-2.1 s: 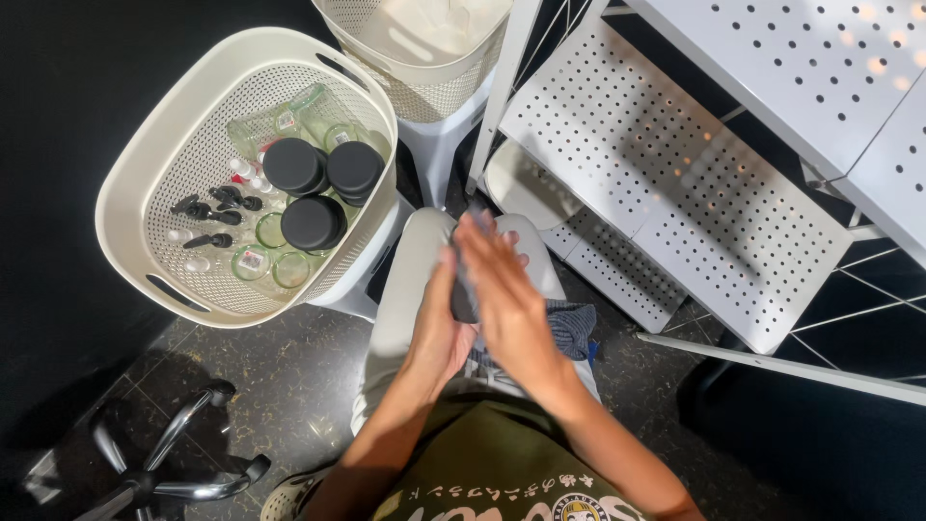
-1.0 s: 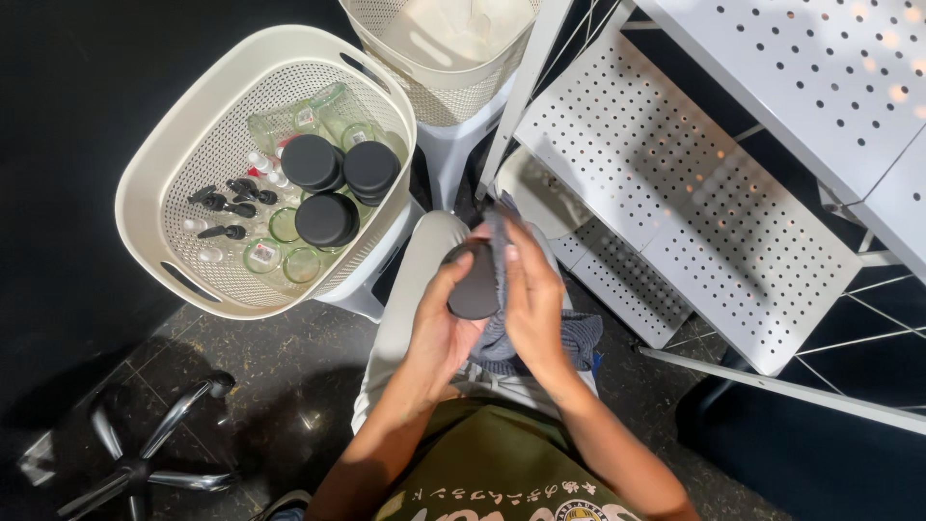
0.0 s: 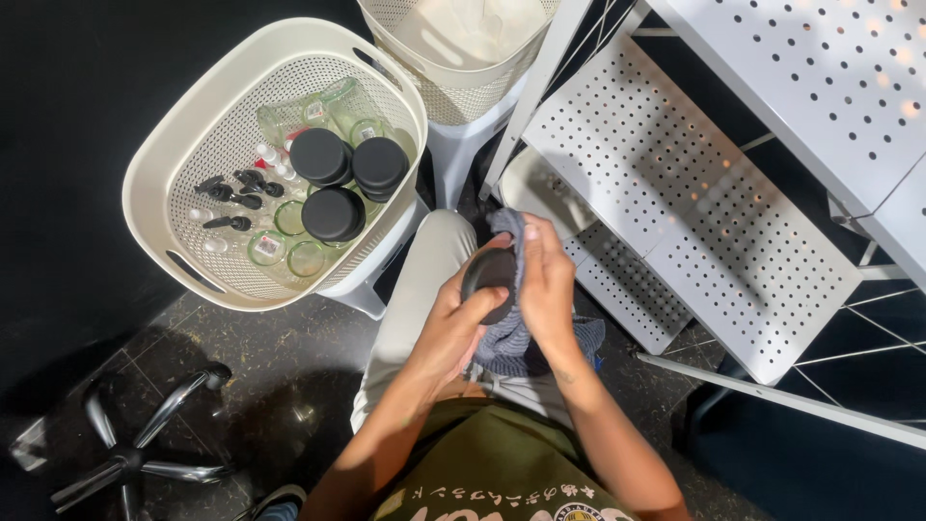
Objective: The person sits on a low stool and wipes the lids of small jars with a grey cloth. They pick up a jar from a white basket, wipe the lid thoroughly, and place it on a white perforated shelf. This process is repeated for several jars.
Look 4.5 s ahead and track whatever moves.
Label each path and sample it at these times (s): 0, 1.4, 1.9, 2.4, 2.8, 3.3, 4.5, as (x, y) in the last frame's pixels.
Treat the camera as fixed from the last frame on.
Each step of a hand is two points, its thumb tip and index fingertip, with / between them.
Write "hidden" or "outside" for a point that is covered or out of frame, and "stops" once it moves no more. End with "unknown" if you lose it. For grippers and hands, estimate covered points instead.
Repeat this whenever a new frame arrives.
grey striped cloth: (509, 330) (516, 309) (513, 309) (515, 312) (512, 315) (562, 332) (508, 344)
round black jar lid: (489, 284) (512, 264) (509, 257) (506, 257) (506, 265) hidden (470, 292)
left hand: (511, 294)/(508, 246) (524, 276)/(524, 256) (524, 268)/(522, 247) (526, 268)/(522, 250) (525, 273)/(521, 257) (459, 254)/(508, 236) (462, 261)/(483, 265)
right hand: (537, 241)/(515, 222) (547, 248)/(512, 252) (540, 248)/(527, 235) (537, 256)/(523, 233) (539, 254)/(512, 232) (514, 260)/(519, 217) (523, 278)/(510, 255)

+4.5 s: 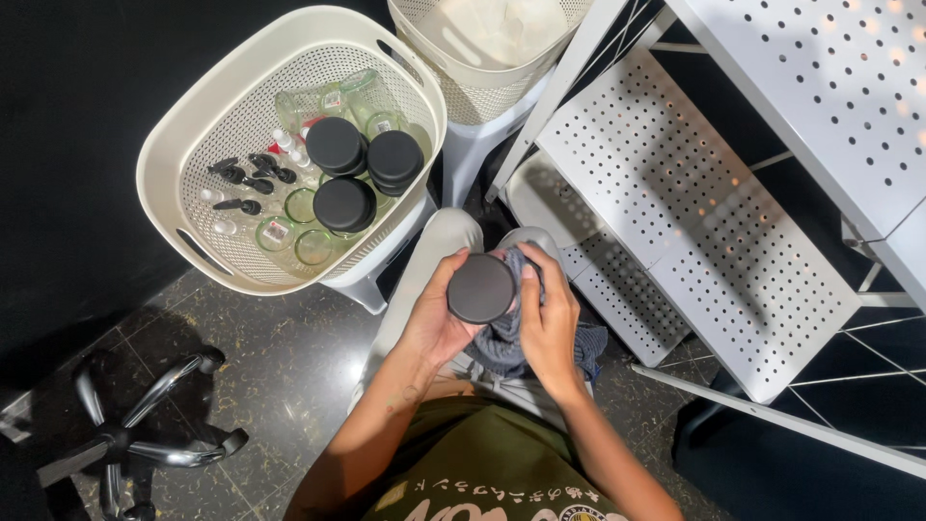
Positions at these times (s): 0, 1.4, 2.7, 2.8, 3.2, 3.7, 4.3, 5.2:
grey striped cloth: (509, 344) (510, 326) (510, 326) (510, 326) (510, 326) (510, 326) (510, 326) (522, 320)
round black jar lid: (480, 288) (873, 21) outside outside outside stops
round black jar lid: (343, 204) (343, 204) (343, 204) (343, 204) (343, 204) (343, 204) (342, 201) (428, 264)
left hand: (474, 257)/(495, 262) (818, 91)/outside outside outside (777, 115)/(803, 73) (338, 203)/(316, 152) (358, 243)/(329, 190) (408, 252)/(438, 226)
right hand: (535, 277)/(523, 254) (841, 80)/(888, 23) outside outside (895, 4)/outside (426, 173)/(423, 150) (358, 239)/(340, 179) (482, 348)/(473, 314)

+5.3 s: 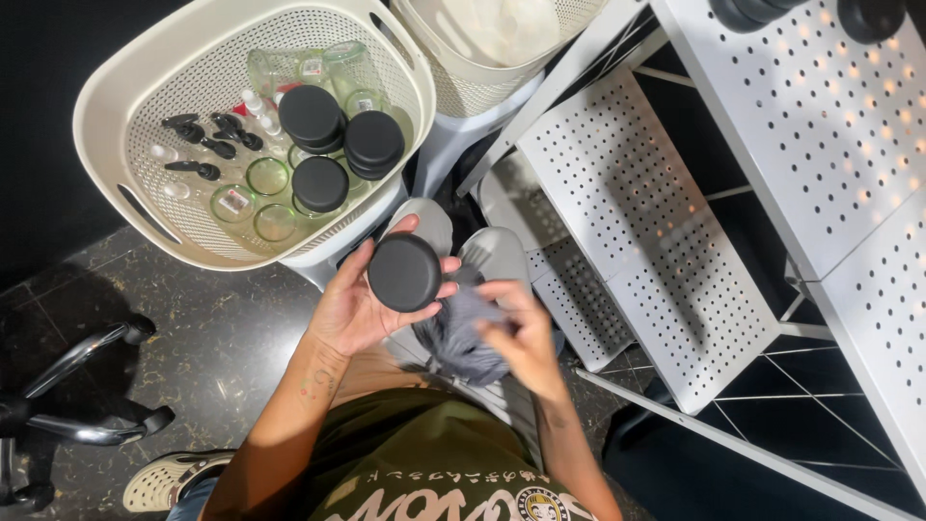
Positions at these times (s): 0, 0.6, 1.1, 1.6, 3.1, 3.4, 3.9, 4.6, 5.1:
grey striped cloth: (470, 330) (450, 314) (445, 312) (508, 333) (523, 342) (477, 309) (481, 313) (478, 320) (483, 314)
round black jar lid: (404, 272) (443, 269) (438, 267) hidden hidden (500, 272) (509, 277) (500, 285) (512, 280)
left hand: (371, 249)/(418, 230) (428, 251)/(454, 233) (423, 243)/(441, 235) (435, 243)/(477, 244) (496, 286)/(494, 271) (505, 286)/(507, 269) (516, 295)/(515, 273) (511, 295)/(512, 278) (519, 294)/(522, 272)
right hand: (474, 327)/(477, 292) (465, 260)/(472, 224) (463, 269)/(453, 239) (422, 306)/(421, 260) (492, 274)/(483, 250) (522, 250)/(495, 256) (531, 264)/(500, 266) (527, 268)/(507, 245) (536, 262)/(508, 259)

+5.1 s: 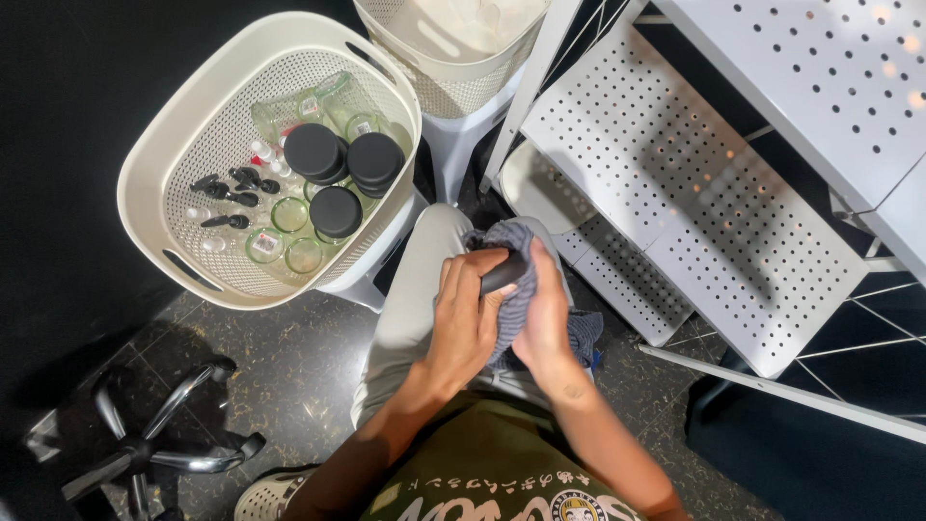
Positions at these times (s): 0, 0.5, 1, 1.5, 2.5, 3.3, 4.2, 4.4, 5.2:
grey striped cloth: (512, 307) (520, 304) (516, 309) (518, 310) (548, 331) (560, 335) (511, 315) (512, 327) (515, 319)
round black jar lid: (501, 274) (505, 264) (505, 268) (510, 272) hidden (455, 283) (498, 282) (512, 282) (505, 286)
left hand: (511, 286)/(511, 264) (515, 279)/(513, 259) (512, 277)/(514, 253) (516, 288)/(517, 261) (446, 240)/(495, 238) (439, 254)/(468, 257) (513, 294)/(516, 272) (524, 297)/(525, 273) (518, 295)/(517, 283)
right hand: (533, 249)/(504, 251) (542, 242)/(510, 248) (534, 242)/(501, 253) (533, 250)/(508, 261) (484, 285)/(482, 232) (490, 290)/(490, 237) (538, 261)/(503, 256) (532, 254)/(498, 256) (534, 276)/(503, 257)

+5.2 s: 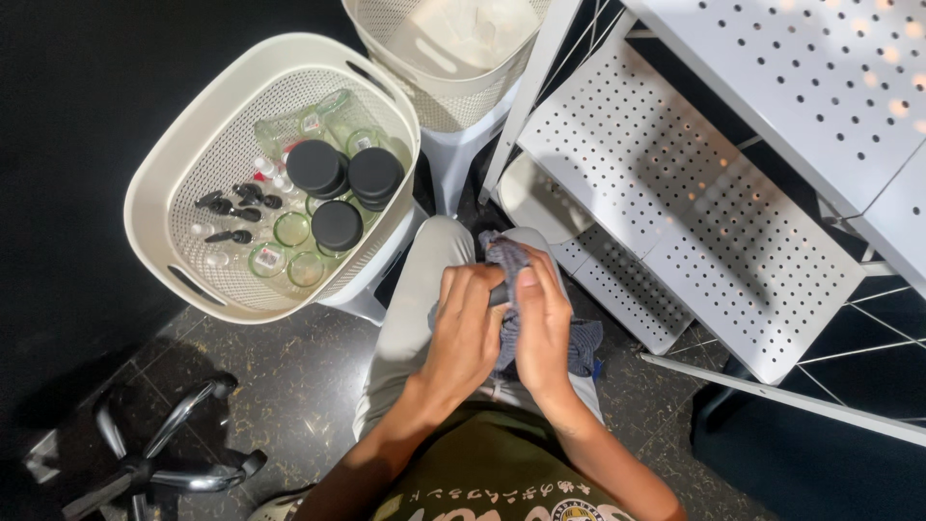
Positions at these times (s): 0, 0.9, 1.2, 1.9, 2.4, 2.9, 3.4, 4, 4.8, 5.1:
grey striped cloth: (511, 326) (512, 327) (504, 331) (560, 342) (549, 341) (561, 341) (552, 340) (491, 336) (509, 319) (511, 318)
round black jar lid: (499, 294) (504, 296) (485, 274) (455, 309) hidden hidden hidden (463, 290) (500, 278) (504, 283)
left hand: (512, 302)/(511, 291) (513, 302)/(518, 289) (475, 283)/(473, 250) (455, 257)/(485, 250) (450, 246)/(475, 247) (451, 254)/(489, 256) (462, 279)/(489, 282) (470, 265)/(486, 275) (510, 296)/(504, 270) (512, 298)/(513, 278)
right hand: (528, 283)/(498, 265) (537, 286)/(513, 274) (543, 278)/(514, 266) (463, 288)/(454, 240) (465, 291)/(456, 243) (464, 291)/(457, 243) (471, 296)/(453, 251) (499, 262)/(477, 248) (534, 250)/(500, 259) (518, 253)/(501, 256)

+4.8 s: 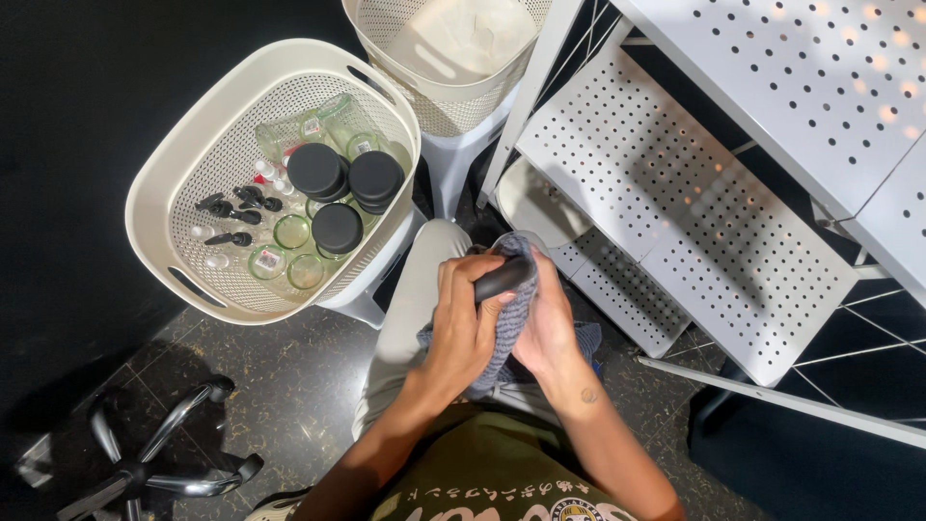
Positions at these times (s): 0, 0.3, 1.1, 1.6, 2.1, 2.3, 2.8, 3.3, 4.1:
grey striped cloth: (508, 321) (510, 320) (561, 344) (545, 343) (505, 347) stops
round black jar lid: (501, 278) (505, 283) (472, 291) (458, 294) (505, 280) (634, 236) outside outside outside
left hand: (511, 296)/(505, 270) (513, 298)/(514, 278) (472, 259)/(502, 246) (446, 257)/(468, 266) (490, 247)/(502, 252) (639, 200)/(631, 183) (865, 75)/outside outside outside
right hand: (534, 251)/(500, 260) (519, 253)/(502, 257) (503, 269)/(496, 241) (494, 316)/(483, 277) (550, 293)/(546, 256) (672, 233)/(658, 198) outside outside outside

